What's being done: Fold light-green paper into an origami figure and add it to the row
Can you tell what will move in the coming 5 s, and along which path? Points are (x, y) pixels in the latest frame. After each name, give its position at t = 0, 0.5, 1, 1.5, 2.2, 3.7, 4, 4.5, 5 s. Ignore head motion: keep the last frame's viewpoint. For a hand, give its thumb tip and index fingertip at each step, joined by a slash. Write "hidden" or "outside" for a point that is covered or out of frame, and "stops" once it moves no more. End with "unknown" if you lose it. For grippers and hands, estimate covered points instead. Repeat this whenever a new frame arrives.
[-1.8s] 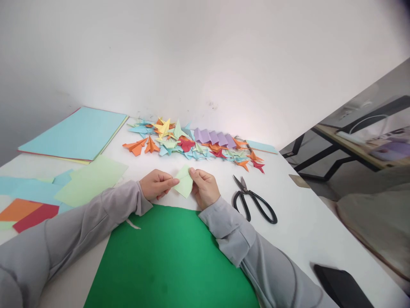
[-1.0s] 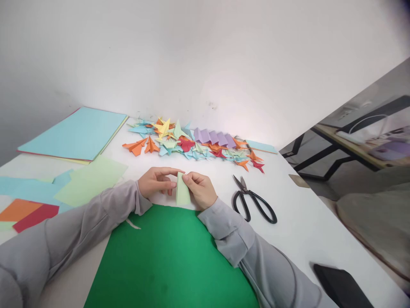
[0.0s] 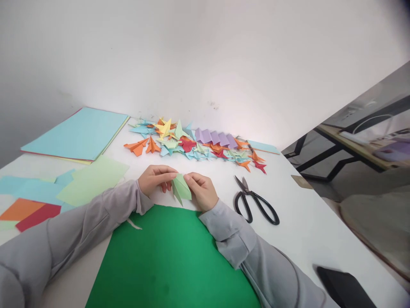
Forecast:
light-green folded paper: (181, 188) (177, 192) (177, 190) (176, 193) (175, 194) (177, 198) stops
left hand: (177, 175)/(179, 176) (170, 181)/(179, 174) (170, 179)/(177, 172) (179, 178)/(178, 175) (174, 178)/(177, 175) (173, 185)/(173, 185) stops
right hand: (184, 176)/(181, 184) (185, 178)/(180, 176) (184, 180)/(185, 171) (181, 182)/(181, 180) (182, 183)/(180, 183) (185, 189)/(179, 188) (185, 191)/(180, 189) stops

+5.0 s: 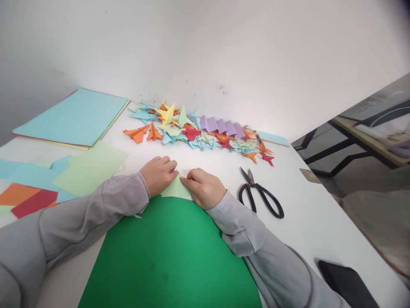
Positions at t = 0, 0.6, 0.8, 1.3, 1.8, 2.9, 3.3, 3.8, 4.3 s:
left hand: (174, 175)/(173, 175) (174, 173)/(173, 174) (175, 174)/(178, 174) (173, 175)/(179, 173) (174, 180)/(181, 180) (178, 185)/(176, 185) (178, 185)/(176, 185) (185, 195)/(184, 181) (183, 194)/(183, 183)
right hand: (187, 183)/(181, 181) (187, 186)/(181, 183) (188, 187)/(182, 183) (187, 187)/(181, 183) (188, 185)/(180, 183) (178, 187)/(183, 180) (192, 193)/(194, 189) (189, 192)/(189, 182) (180, 188)/(186, 183)

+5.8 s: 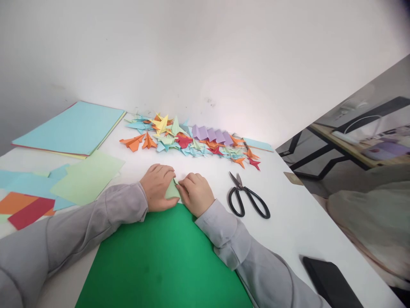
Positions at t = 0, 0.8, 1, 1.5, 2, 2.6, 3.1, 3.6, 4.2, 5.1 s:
light-green folded paper: (172, 190) (170, 196) (171, 197) (172, 202) (173, 202) (177, 199) (177, 204) (172, 203) (180, 196) (178, 166)
left hand: (177, 195)/(177, 178) (176, 182)/(173, 187) (177, 186)/(176, 187) (177, 185)/(171, 192) (179, 184)/(168, 191) (178, 187)/(171, 190) (178, 198)/(162, 197) (178, 193)/(166, 196) (178, 185)/(166, 193) (173, 171)/(170, 169)
right hand: (177, 185)/(180, 186) (178, 187)/(179, 184) (178, 187)/(178, 191) (174, 191)/(177, 199) (178, 184)/(188, 198) (187, 174)/(196, 190) (184, 177)/(191, 191) (173, 190)/(180, 194) (194, 169)/(194, 184) (181, 182)/(184, 162)

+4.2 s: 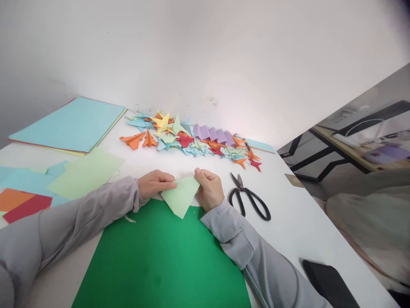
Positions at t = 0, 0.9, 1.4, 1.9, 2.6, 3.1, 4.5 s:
light-green folded paper: (181, 196) (179, 165) (184, 164) (183, 166) (182, 166) (182, 167) (191, 178)
left hand: (178, 184)/(166, 192) (174, 171)/(171, 168) (179, 181)/(176, 173) (180, 182)/(173, 181) (183, 178)/(172, 176) (183, 178)/(170, 174) (187, 188)/(173, 190)
right hand: (195, 168)/(195, 184) (181, 182)/(185, 161) (178, 183)/(177, 178) (179, 179)/(182, 179) (179, 177)/(183, 177) unknown

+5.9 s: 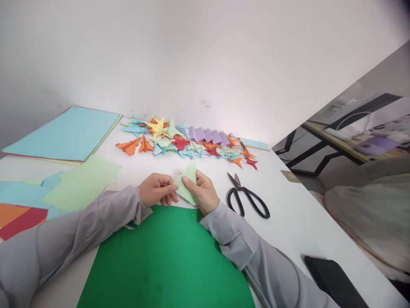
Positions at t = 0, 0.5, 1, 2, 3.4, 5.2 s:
light-green folded paper: (186, 185) (188, 184) (183, 171) (181, 179) (180, 174) (184, 178)
left hand: (184, 187)/(176, 195) (183, 189)/(174, 196) (179, 179)/(171, 187) (181, 193)/(176, 198) (183, 192)/(178, 195) (186, 196)/(176, 204)
right hand: (183, 179)/(183, 177) (177, 192)/(179, 192) (179, 185)/(181, 176) (174, 199)/(177, 191) (176, 185)/(181, 198) (177, 186)/(184, 201)

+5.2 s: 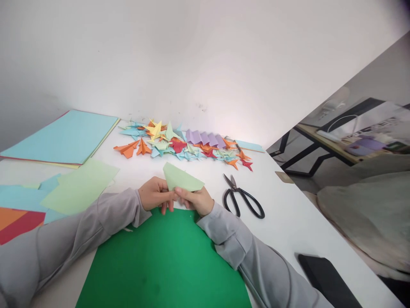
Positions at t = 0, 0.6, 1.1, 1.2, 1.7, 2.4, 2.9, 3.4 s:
light-green folded paper: (181, 180) (187, 182) (186, 180) (185, 179) (185, 177) (180, 172) (183, 181) (176, 197)
left hand: (184, 198)/(174, 206) (180, 199)/(175, 205) (178, 196)/(174, 203) (177, 194)/(172, 203) (177, 194)/(172, 203) (171, 181)/(168, 190) (171, 173)/(168, 184) (174, 181)/(167, 189)
right hand: (175, 188)/(182, 203) (173, 188)/(176, 208) (173, 189)/(176, 203) (177, 183)/(178, 202) (179, 180)/(179, 202) (181, 181)/(178, 199) (169, 197)/(171, 209) (202, 169)/(187, 195)

